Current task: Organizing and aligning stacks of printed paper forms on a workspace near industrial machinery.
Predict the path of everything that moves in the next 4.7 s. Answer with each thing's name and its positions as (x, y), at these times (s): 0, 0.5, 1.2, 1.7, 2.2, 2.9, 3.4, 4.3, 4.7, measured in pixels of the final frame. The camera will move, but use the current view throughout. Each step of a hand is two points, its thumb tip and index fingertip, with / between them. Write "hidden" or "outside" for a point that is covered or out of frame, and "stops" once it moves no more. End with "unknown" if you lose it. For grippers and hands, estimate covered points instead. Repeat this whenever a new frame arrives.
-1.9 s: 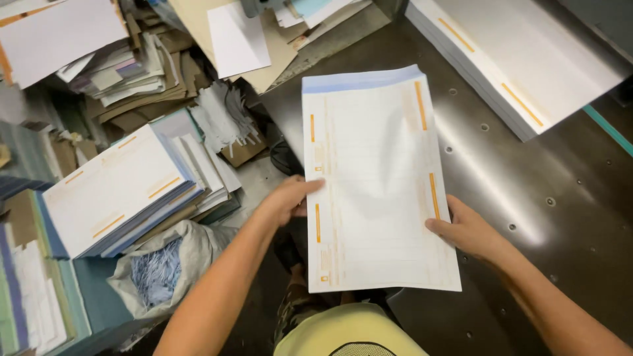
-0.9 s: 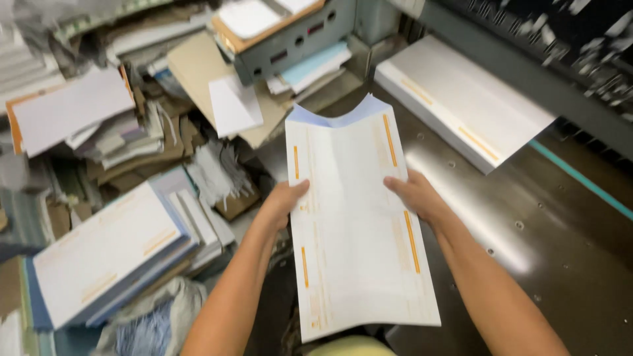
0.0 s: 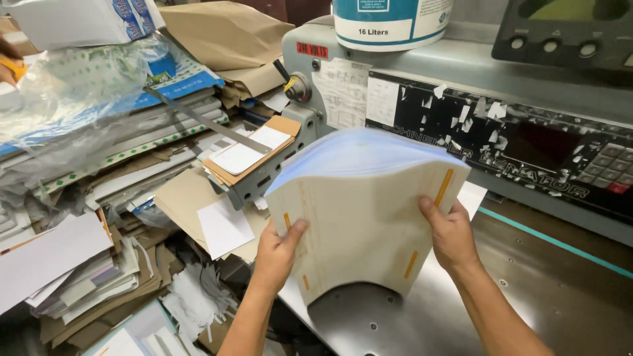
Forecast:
stack of white forms with orange bars: (361, 225) (359, 230) (363, 239) (361, 229) (363, 244) (364, 237) (363, 238) (366, 246) (365, 248)
left hand: (302, 220)/(306, 211) (307, 229)/(293, 207) (314, 245)/(298, 219) (306, 239)/(304, 227) (303, 245)/(304, 233) (302, 207)/(304, 179) (308, 235)/(273, 193) (308, 254)/(306, 243) (311, 256)/(307, 245)
right hand: (424, 199)/(416, 192) (424, 209)/(418, 200) (423, 225)/(419, 215) (417, 225)/(411, 224) (428, 228)/(422, 215) (425, 232)/(421, 223) (432, 240)/(433, 215) (433, 235)/(425, 226) (425, 240)/(420, 233)

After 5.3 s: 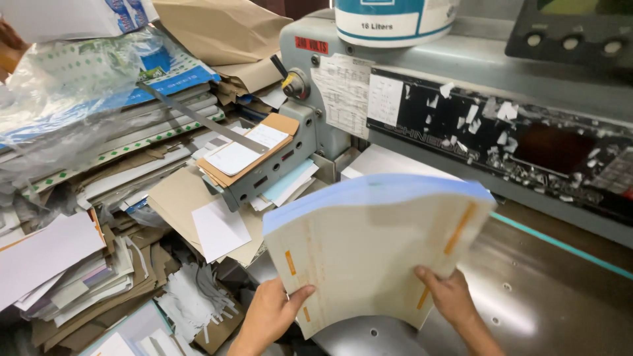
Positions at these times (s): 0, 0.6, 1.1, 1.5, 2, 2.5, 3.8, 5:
stack of white forms with orange bars: (368, 255) (371, 309) (393, 291) (401, 297) (408, 327) (409, 326) (443, 291) (445, 313)
left hand: (311, 289)/(305, 281) (343, 334)/(343, 330) (358, 311)/(358, 315) (350, 307)/(352, 308) (293, 273)/(304, 282) (355, 262)/(356, 264) (353, 254)/(352, 239) (363, 279)/(364, 269)
right hand: (419, 271)/(419, 265) (374, 265)/(381, 256) outside (498, 335)/(461, 326) outside/(495, 338) (515, 333)/(495, 339) outside/(611, 355) outside

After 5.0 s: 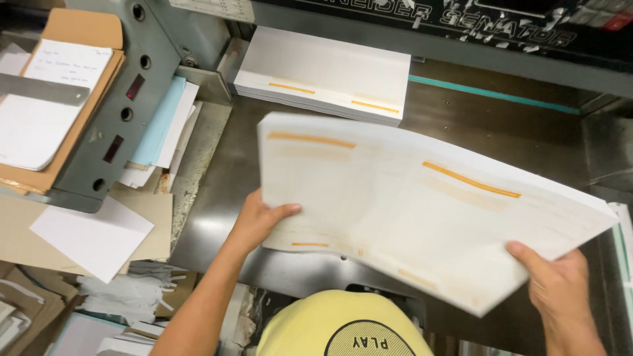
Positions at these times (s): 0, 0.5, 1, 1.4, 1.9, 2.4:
stack of white forms with orange bars: (391, 208) (473, 257) (476, 241) (454, 235) (420, 242) (394, 257)
left hand: (299, 206)/(296, 192) (430, 195)/(426, 180) (417, 254)/(409, 206) (384, 290)/(376, 250) (332, 248)/(319, 225) (334, 303)/(329, 281)

